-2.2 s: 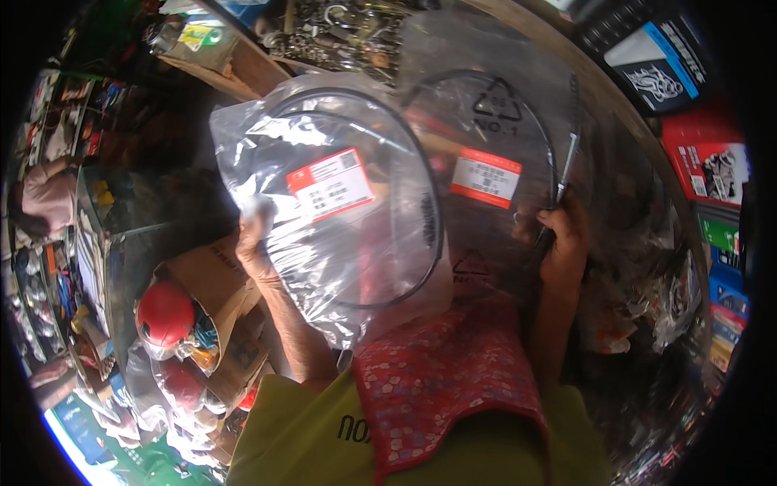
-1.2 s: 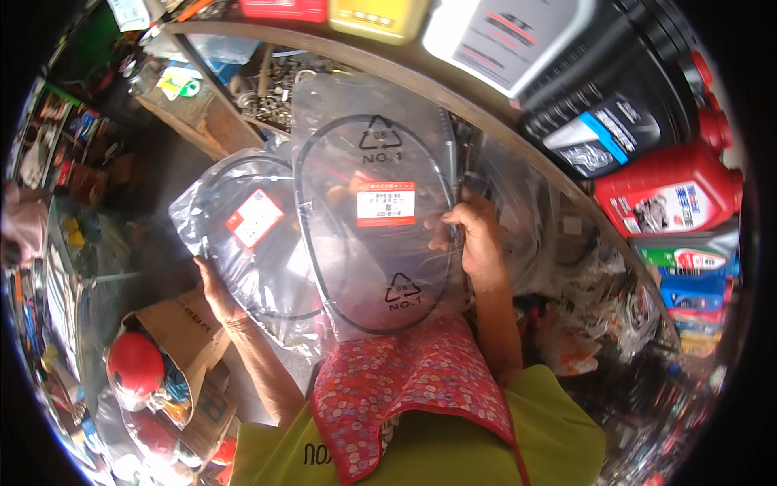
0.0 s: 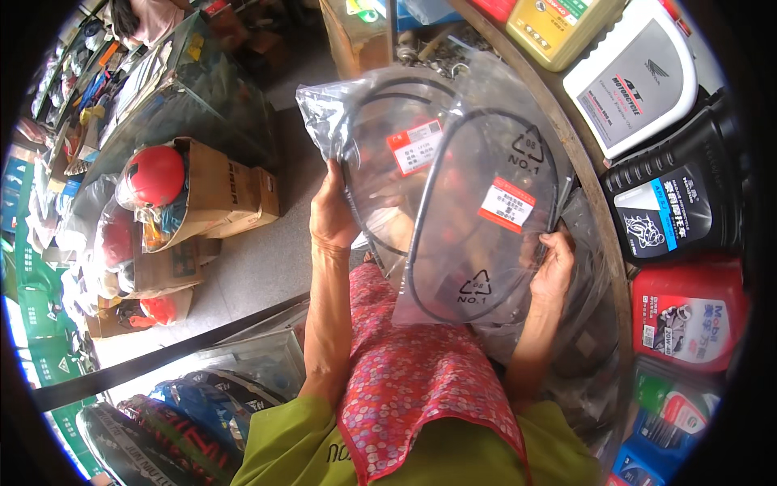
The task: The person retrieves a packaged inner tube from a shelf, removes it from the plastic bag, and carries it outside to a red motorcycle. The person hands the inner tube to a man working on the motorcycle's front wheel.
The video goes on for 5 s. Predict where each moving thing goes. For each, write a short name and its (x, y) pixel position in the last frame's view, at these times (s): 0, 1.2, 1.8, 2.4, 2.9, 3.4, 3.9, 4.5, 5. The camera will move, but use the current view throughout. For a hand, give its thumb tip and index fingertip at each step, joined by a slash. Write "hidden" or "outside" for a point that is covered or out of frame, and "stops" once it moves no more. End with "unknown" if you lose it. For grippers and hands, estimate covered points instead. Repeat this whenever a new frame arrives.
clear bag with round coiled black cable and red label: (386, 164) (316, 187) (283, 190) (283, 195) (248, 189) (293, 168) (271, 171) (302, 146) (305, 177)
clear NO.1 bag with oval coiled black cable: (486, 207) (395, 111) (422, 130) (401, 92) (324, 150) (346, 70) (314, 222) (267, 216) (272, 230)
left hand: (324, 162)/(365, 144) (243, 185)/(275, 161) (236, 208)/(256, 181) (220, 229)/(238, 204) (236, 222)/(246, 199) (245, 218)/(260, 187) (267, 242)/(280, 219) (264, 239)/(264, 217) (276, 246)/(251, 233)
right hand: (548, 235)/(539, 214) (441, 98)/(431, 77) (499, 105)/(481, 86) (487, 103)/(468, 89) (411, 138)/(394, 124) (355, 151)/(350, 95) (272, 173)/(260, 150) (334, 169)/(341, 150) (340, 200)/(340, 177)

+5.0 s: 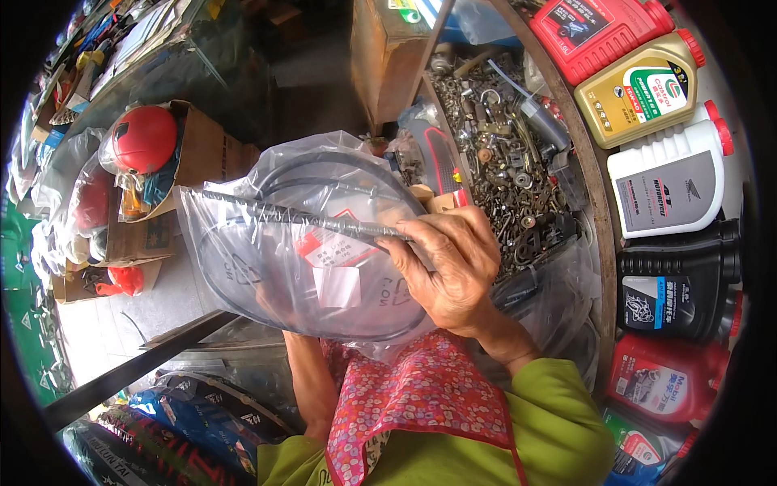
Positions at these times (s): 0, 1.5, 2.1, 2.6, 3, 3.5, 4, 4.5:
clear bag with round coiled black cable and red label: (325, 182) (356, 265) (363, 272) (355, 272) (355, 248) (353, 264) (356, 263) (354, 270)
clear NO.1 bag with oval coiled black cable: (313, 261) (316, 242) (324, 242) (338, 239) (347, 237) (374, 249) (371, 249) (383, 228)
left hand: (284, 254)/(256, 234) (239, 288)/(268, 237) (285, 284)/(284, 237) (265, 253)/(284, 245) (287, 254)/(301, 267) (315, 263)/(326, 284) (303, 206)/(309, 222) (305, 204)/(325, 205)
right hand: (392, 238)/(406, 219) (425, 204)/(422, 177) (404, 201)/(410, 155) (387, 200)/(374, 164) (391, 208)/(376, 177) (417, 213)/(396, 188) (408, 222)/(377, 192) (375, 177)/(347, 163)

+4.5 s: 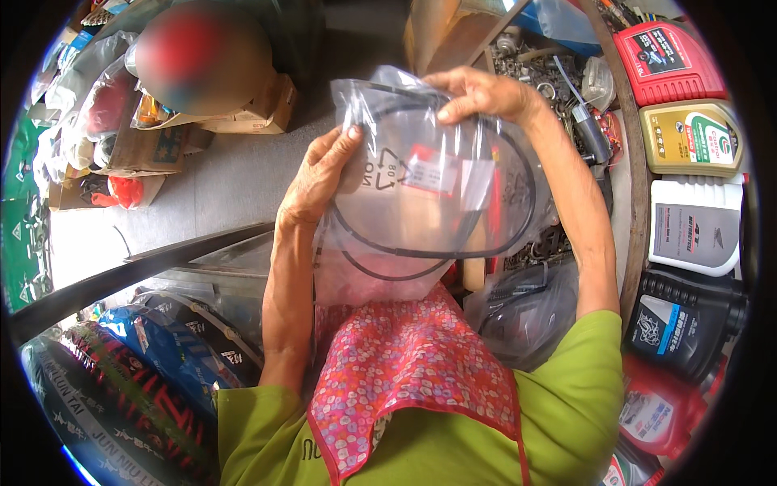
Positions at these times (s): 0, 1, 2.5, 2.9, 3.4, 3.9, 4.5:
clear bag with round coiled black cable and red label: (388, 213) (311, 113) (279, 108) (290, 108) (309, 109) (333, 113) (359, 159)
clear NO.1 bag with oval coiled black cable: (431, 176) (357, 95) (334, 113) (348, 113) (364, 112) (380, 119) (405, 141)
left hand: (356, 128)/(373, 137) (232, 113)/(250, 105) (194, 158)/(214, 139) (209, 160)/(228, 134) (224, 143)/(247, 121) (242, 152)/(259, 132) (299, 180)/(313, 174)
right hand: (439, 122)/(407, 101) (460, 102)/(460, 97) (419, 162)/(414, 140) (432, 164)/(430, 137) (446, 164)/(446, 142) (450, 164)/(450, 147) (476, 152)/(469, 148)

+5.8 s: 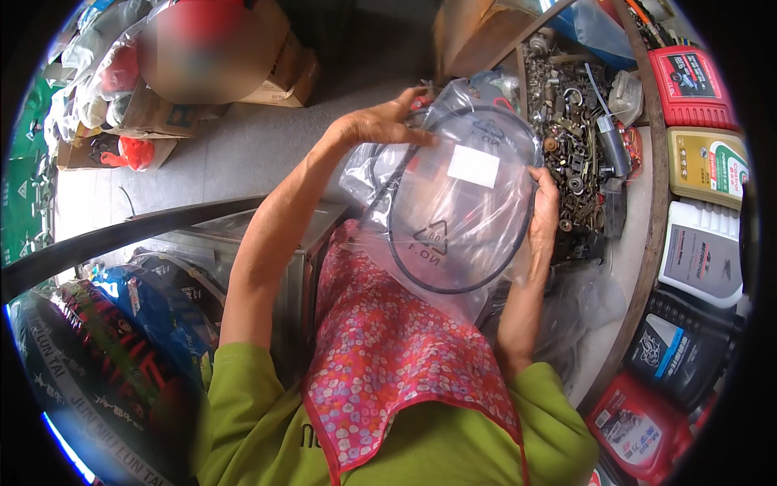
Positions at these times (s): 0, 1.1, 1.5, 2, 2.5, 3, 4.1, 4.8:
clear bag with round coiled black cable and red label: (407, 194) (446, 146) (466, 132) (538, 149) (546, 158) (468, 179) (455, 233) (516, 303)
clear NO.1 bag with oval coiled black cable: (461, 200) (519, 251) (532, 280) (525, 186) (545, 175) (531, 250) (491, 220) (519, 299)
left hand: (437, 142)/(430, 98) (389, 90)/(400, 94) (372, 65)/(389, 70) (458, 143)/(460, 112) (473, 211)/(468, 133) (409, 138)/(428, 136) (420, 208)/(429, 187) (532, 273)/(546, 261)
right hand: (528, 170)/(520, 167) (580, 272)/(574, 260) (591, 297)/(587, 286) (591, 226)/(583, 208) (600, 225)/(594, 207) (580, 255)/(576, 239) (526, 306)/(559, 298) (564, 339)/(567, 329)

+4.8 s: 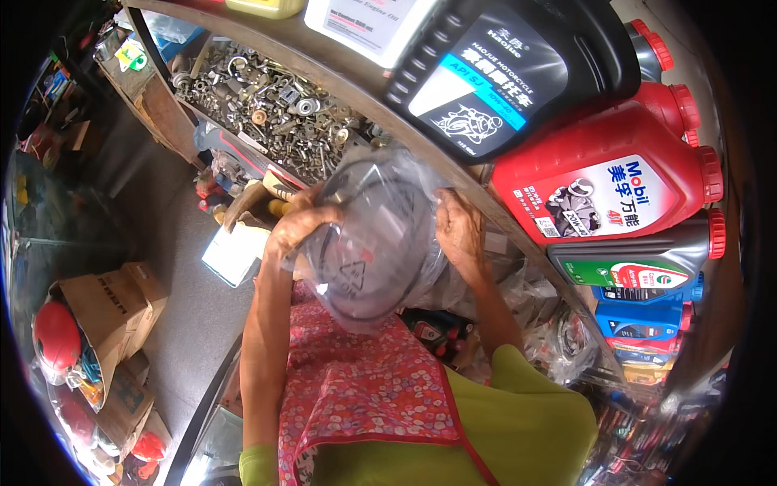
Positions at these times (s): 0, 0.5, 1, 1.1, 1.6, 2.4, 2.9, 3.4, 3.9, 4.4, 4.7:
clear bag with round coiled black cable and red label: (368, 243) (397, 240) (382, 207) (372, 213) (249, 210) (361, 249) (382, 247) (396, 246) (398, 251) (401, 252) (404, 252)
clear NO.1 bag with oval coiled black cable: (374, 231) (405, 229) (413, 223) (416, 221) (419, 216) hidden hidden hidden hidden hidden hidden
left hand: (340, 215)/(346, 187) (372, 226)/(370, 214) (371, 201)/(370, 203) (354, 198)/(357, 200) (220, 209)/(226, 207) (347, 240)/(346, 206) (377, 230)/(383, 181) (391, 229)/(413, 189) (398, 228)/(416, 191) stops
right hand: (444, 202)/(437, 192) (450, 202)/(454, 191) (380, 277)/(382, 238) (384, 272)/(387, 234) (377, 263)/(380, 225) (416, 147)/(421, 135) (421, 149)/(424, 138) (440, 146)/(443, 138) (432, 161)/(433, 154) (416, 159)/(421, 143) (425, 162)/(433, 154)

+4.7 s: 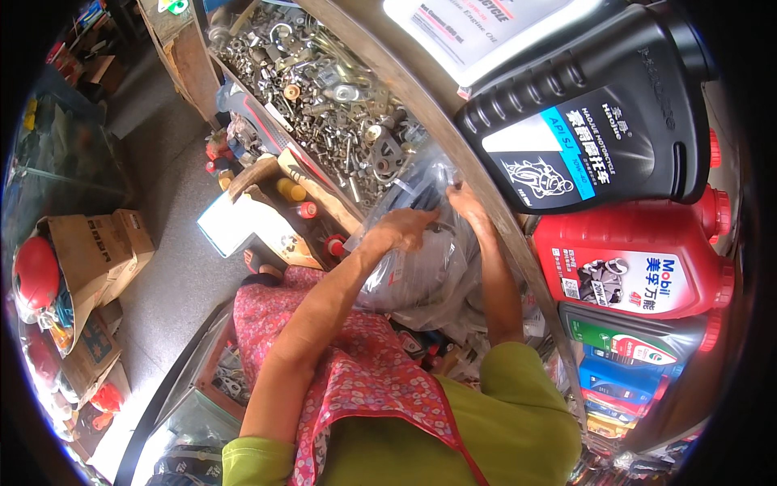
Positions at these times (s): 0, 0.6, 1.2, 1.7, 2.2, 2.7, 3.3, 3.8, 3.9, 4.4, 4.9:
left hand: (412, 240)/(437, 210) (418, 246)/(443, 219) (397, 214)/(407, 199) (433, 237)/(431, 213) (310, 217)/(310, 199) (170, 327)/(170, 332) (193, 316)/(200, 317) (168, 296)/(178, 298) (173, 293)/(183, 296) (181, 292)/(192, 292) (123, 354)/(129, 354)
right hand: (451, 179)/(461, 173) (449, 167)/(457, 173) (473, 259)/(485, 246) (460, 256)/(461, 254) (382, 262)/(384, 236) (251, 170)/(257, 153) (53, 200)/(52, 193) (75, 226)/(77, 221) (82, 233)/(86, 227) (50, 257)/(50, 255) (80, 333)/(79, 325)

